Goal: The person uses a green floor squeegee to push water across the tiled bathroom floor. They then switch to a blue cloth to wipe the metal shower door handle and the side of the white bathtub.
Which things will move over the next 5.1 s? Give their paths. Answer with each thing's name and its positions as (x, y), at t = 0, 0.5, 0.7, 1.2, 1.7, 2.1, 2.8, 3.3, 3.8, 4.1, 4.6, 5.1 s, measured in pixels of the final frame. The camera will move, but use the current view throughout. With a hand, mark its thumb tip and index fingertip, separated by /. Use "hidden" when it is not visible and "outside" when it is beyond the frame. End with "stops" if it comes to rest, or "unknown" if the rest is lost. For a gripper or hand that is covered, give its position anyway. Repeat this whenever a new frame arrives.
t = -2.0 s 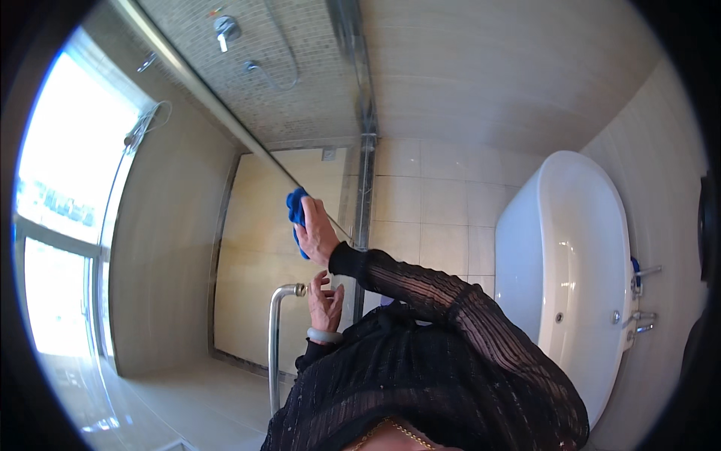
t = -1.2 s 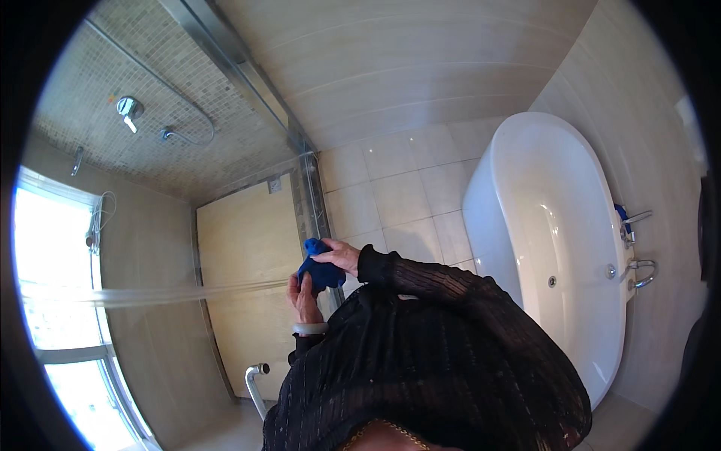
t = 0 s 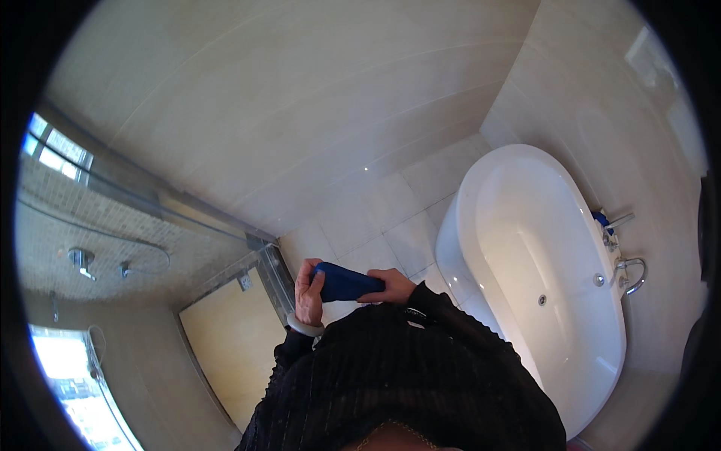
blue cleaning cloth: (344, 283) (395, 208) (415, 183) (466, 190) (488, 164) (462, 194) (518, 152) (591, 88) (615, 46) (602, 72) (621, 88) (619, 97)
left hand: (322, 270)/(324, 268) (396, 224)/(405, 213) (421, 199)/(424, 189) (430, 223)/(426, 222) (408, 206)/(405, 203) (407, 182)/(404, 182) (435, 122)/(440, 119) (460, 109)/(464, 108) (504, 103)/(506, 102) (561, 90)/(565, 84) (610, 85)/(612, 81) (606, 89)/(615, 87)
right hand: (363, 299)/(368, 287) (405, 207)/(387, 213) (432, 179)/(407, 181) (457, 203)/(462, 197) (471, 175)/(477, 166) (456, 199)/(464, 197) (523, 142)/(515, 142) (593, 84)/(595, 87) (601, 42)/(610, 37) (593, 71)/(593, 58) (615, 98)/(620, 89) (608, 102)/(614, 93)

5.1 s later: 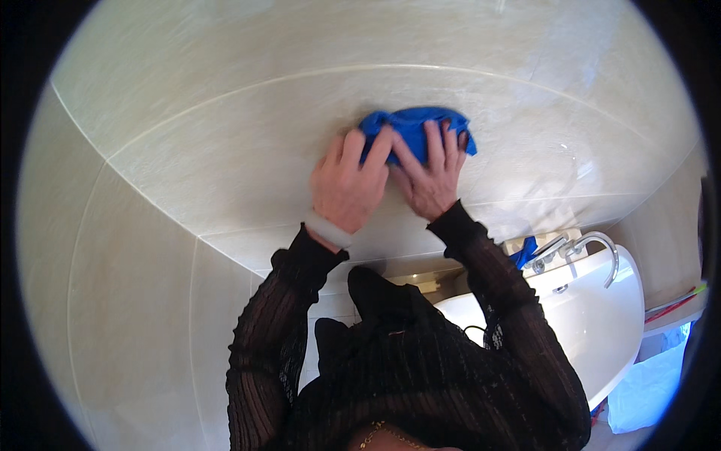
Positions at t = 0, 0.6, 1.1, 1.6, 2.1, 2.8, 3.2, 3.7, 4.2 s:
blue cleaning cloth: (415, 134) (440, 75) (428, 176) (434, 200) (481, 142) (476, 183) (522, 145) (511, 212) (547, 200)
left hand: (374, 161)/(389, 128) (404, 102)/(420, 77) (401, 192)/(416, 180) (405, 224)/(416, 213) (467, 141)/(463, 86) (453, 122)/(463, 84) (452, 124)/(459, 85) (449, 123)/(455, 83) unknown
right hand: (396, 166)/(392, 138) (433, 93)/(450, 55) (438, 186)/(430, 170) (417, 225)/(429, 200) (463, 154)/(483, 129) (456, 193)/(468, 172) (487, 144)/(532, 141) (509, 201)/(515, 203) (546, 194)/(550, 196)

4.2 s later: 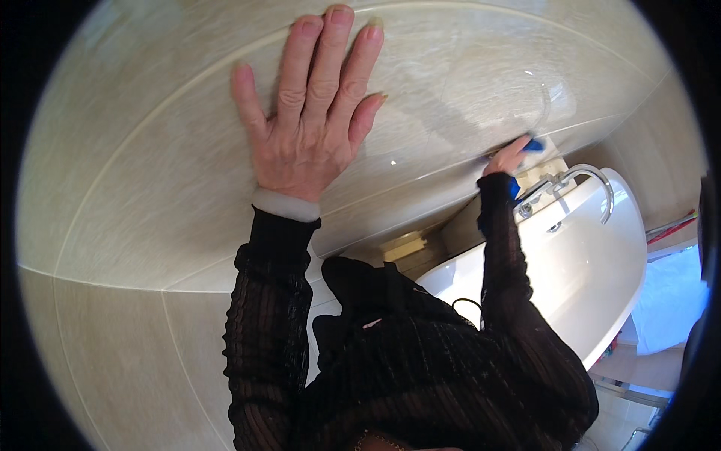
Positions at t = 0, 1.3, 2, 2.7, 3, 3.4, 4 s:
blue cleaning cloth: (530, 145) (560, 109) (517, 80) (465, 82) (585, 18) (461, 68) (429, 104)
right hand: (528, 140)/(532, 139) (545, 98)/(558, 94) (474, 90)/(525, 62) (423, 105)/(447, 55) (545, 18)/(581, 4) (418, 97)/(433, 39) (413, 134)/(391, 91)

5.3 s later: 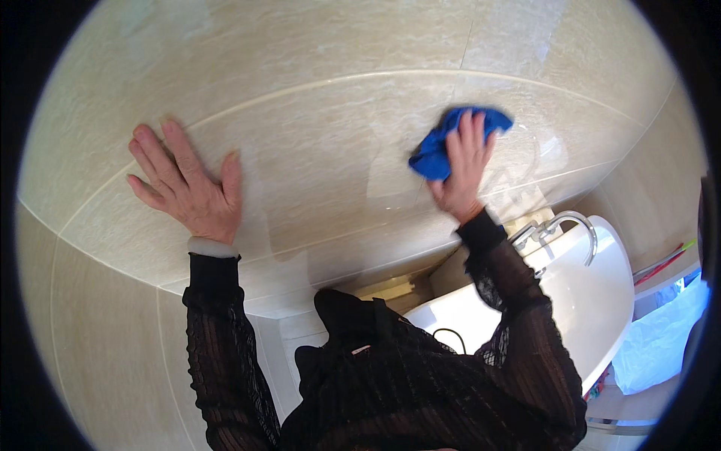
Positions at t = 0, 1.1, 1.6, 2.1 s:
blue cleaning cloth: (457, 141) (504, 197) (401, 236) (365, 242)
right hand: (435, 161)/(456, 117) (482, 190)/(486, 188) (398, 239)/(404, 239) (374, 247)/(365, 236)

